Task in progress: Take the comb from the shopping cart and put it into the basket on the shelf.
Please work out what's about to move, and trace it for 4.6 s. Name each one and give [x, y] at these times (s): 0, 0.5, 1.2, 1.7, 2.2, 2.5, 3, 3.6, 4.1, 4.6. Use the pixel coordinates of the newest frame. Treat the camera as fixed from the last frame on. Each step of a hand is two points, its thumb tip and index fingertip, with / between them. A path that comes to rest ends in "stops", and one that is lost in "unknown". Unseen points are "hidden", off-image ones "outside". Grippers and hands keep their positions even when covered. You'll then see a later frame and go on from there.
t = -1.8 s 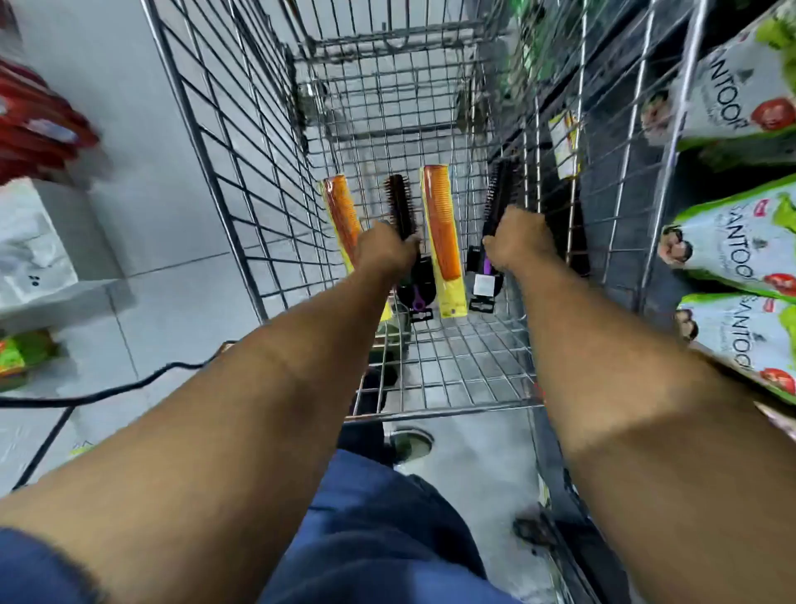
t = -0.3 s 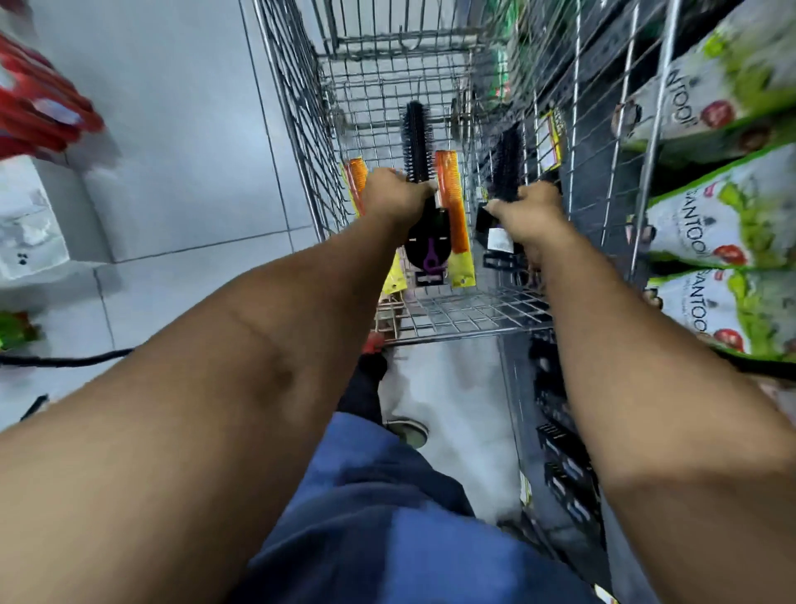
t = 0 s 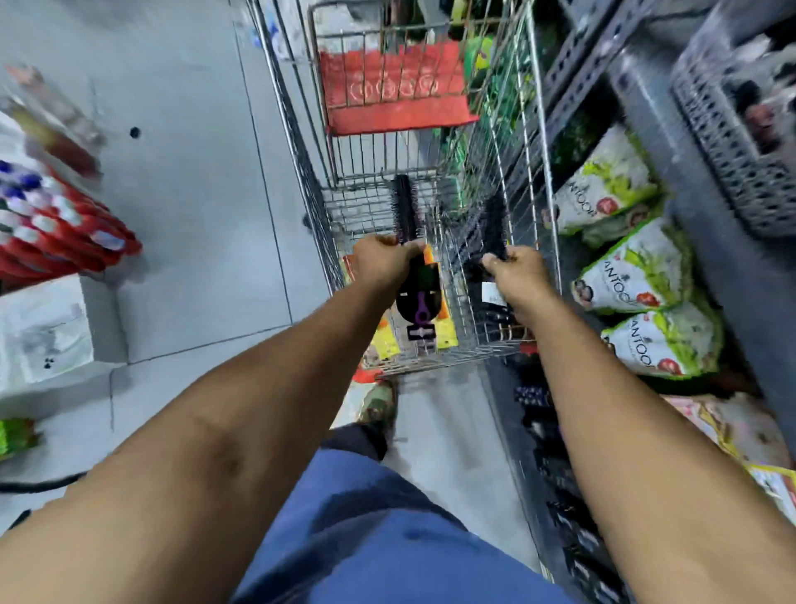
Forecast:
black and purple round hairbrush: [412, 257] [498, 293] outside outside outside outside outside outside stops
black round hairbrush with white sticker: [495, 264] [612, 314] outside outside outside outside outside outside outside hidden
left hand: [426, 243]/[408, 251] [531, 273]/[497, 265] outside outside outside outside outside outside outside [447, 169]/[432, 131]
right hand: [484, 254]/[483, 258] [601, 300]/[587, 300] outside outside outside outside outside outside outside [567, 221]/[575, 185]

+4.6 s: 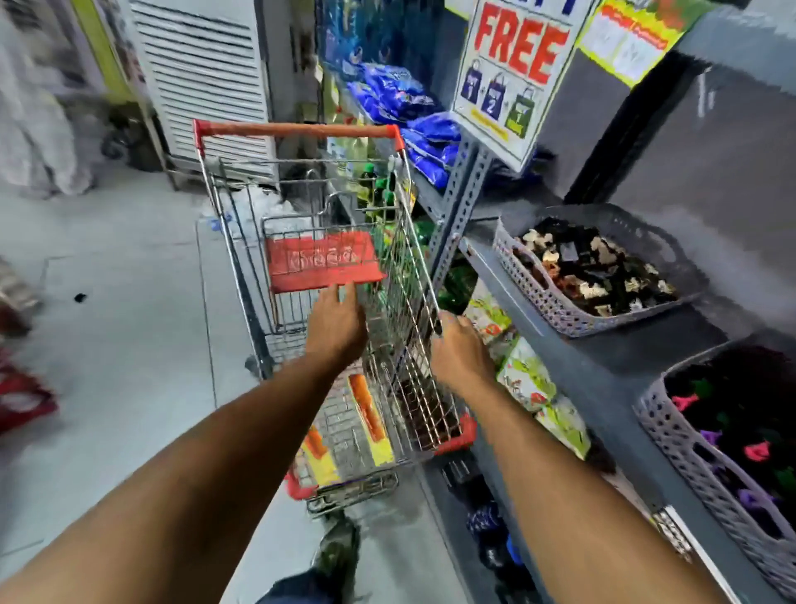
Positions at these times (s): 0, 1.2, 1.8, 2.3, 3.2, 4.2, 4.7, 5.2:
orange comb in yellow packet: [312, 442] [305, 425] [310, 435] [315, 433] [316, 431] [339, 377] [428, 371] [795, 539]
orange comb in yellow packet: [369, 417] [370, 415] [370, 418] [369, 417] [370, 420] [403, 378] [496, 392] [795, 527]
left hand: [356, 309]/[345, 286] [321, 439]/[303, 424] [314, 443]/[303, 441] [311, 440]/[307, 438] [319, 443]/[311, 440] [345, 386]/[349, 387] [435, 379]/[440, 382] [741, 503]/[746, 521]
right hand: [440, 336]/[442, 314] [372, 421]/[384, 414] [369, 426]/[384, 420] [377, 419]/[380, 421] [371, 432]/[379, 424] [404, 371]/[408, 372] [513, 396]/[514, 409] outside

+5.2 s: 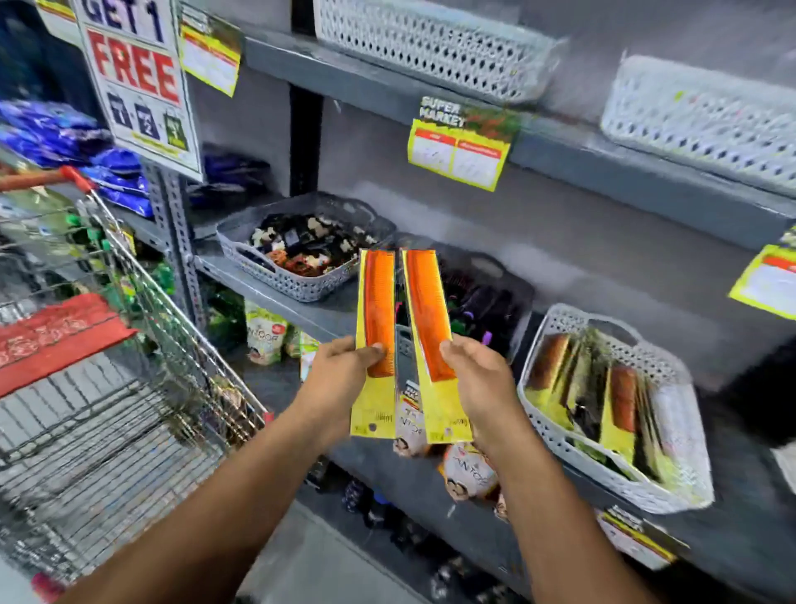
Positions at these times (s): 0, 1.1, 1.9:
orange comb in yellow packet: [376, 342] [591, 367] [589, 371]
orange comb in yellow packet: [435, 345] [652, 392] [638, 407]
left hand: [387, 345]/[378, 351] [593, 378]/[592, 371] [588, 401]/[591, 398]
right hand: [442, 343]/[440, 336] [663, 387]/[661, 385] [643, 422]/[636, 421]

